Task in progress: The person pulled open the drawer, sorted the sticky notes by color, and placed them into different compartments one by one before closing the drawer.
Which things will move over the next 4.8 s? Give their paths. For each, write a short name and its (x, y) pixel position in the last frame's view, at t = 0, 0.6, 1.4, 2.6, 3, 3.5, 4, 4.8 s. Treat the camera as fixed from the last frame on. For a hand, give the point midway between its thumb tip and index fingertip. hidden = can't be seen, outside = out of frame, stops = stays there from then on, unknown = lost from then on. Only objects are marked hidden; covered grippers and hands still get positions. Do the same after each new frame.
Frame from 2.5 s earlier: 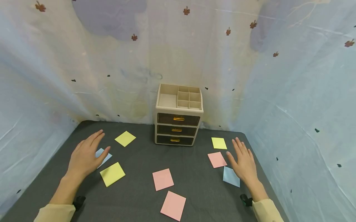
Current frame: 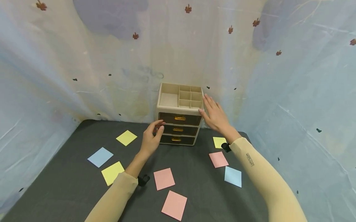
translucent drawer with gold handle: (180, 118) (180, 118) (180, 118) (180, 120) (180, 123) (180, 126) (180, 129) (180, 132)
left hand: (161, 123) (170, 122) (175, 118) (176, 122) (176, 126) (175, 131) (176, 134) (175, 139)

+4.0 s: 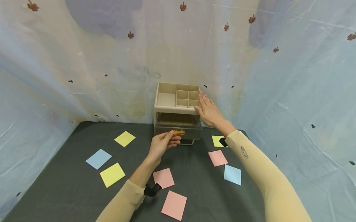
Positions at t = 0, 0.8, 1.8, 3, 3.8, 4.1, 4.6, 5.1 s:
left hand: (174, 134) (174, 138) (173, 142) (161, 172) (160, 178) (160, 177) (161, 177) (162, 173)

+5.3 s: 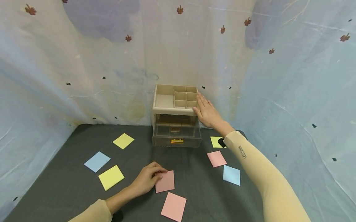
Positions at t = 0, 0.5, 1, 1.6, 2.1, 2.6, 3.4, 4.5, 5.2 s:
pink sticky note pad: (165, 181) (167, 177) (171, 170) (178, 158) (183, 139) (185, 125) (187, 131) (188, 136) (188, 137)
left hand: (162, 176) (163, 171) (166, 164) (173, 152) (177, 133) (180, 119) (185, 126) (185, 130) (185, 133)

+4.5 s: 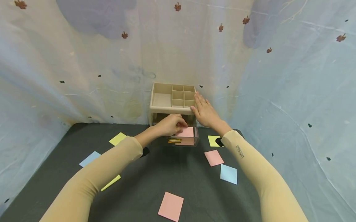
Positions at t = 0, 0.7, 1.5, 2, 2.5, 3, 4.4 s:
left hand: (183, 129) (182, 133) (183, 127) (183, 128) (184, 142) (180, 164) (166, 203)

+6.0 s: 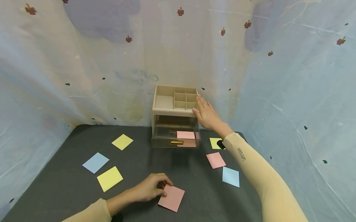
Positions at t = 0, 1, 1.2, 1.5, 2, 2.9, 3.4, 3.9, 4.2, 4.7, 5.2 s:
pink sticky note pad: (171, 198) (172, 172) (172, 169) (174, 162) (173, 146) (171, 122) (171, 130) (169, 134) (169, 135) stops
left hand: (168, 193) (165, 169) (166, 166) (166, 160) (164, 144) (163, 119) (166, 125) (165, 129) (164, 131) stops

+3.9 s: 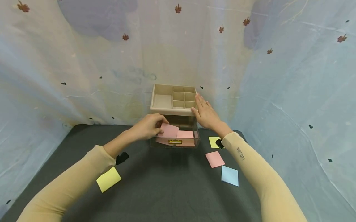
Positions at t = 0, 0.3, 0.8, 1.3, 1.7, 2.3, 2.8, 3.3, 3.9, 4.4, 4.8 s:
left hand: (163, 129) (162, 131) (162, 130) (160, 131) (160, 133) (162, 132) (166, 122) (157, 105) (156, 98) (156, 99) unknown

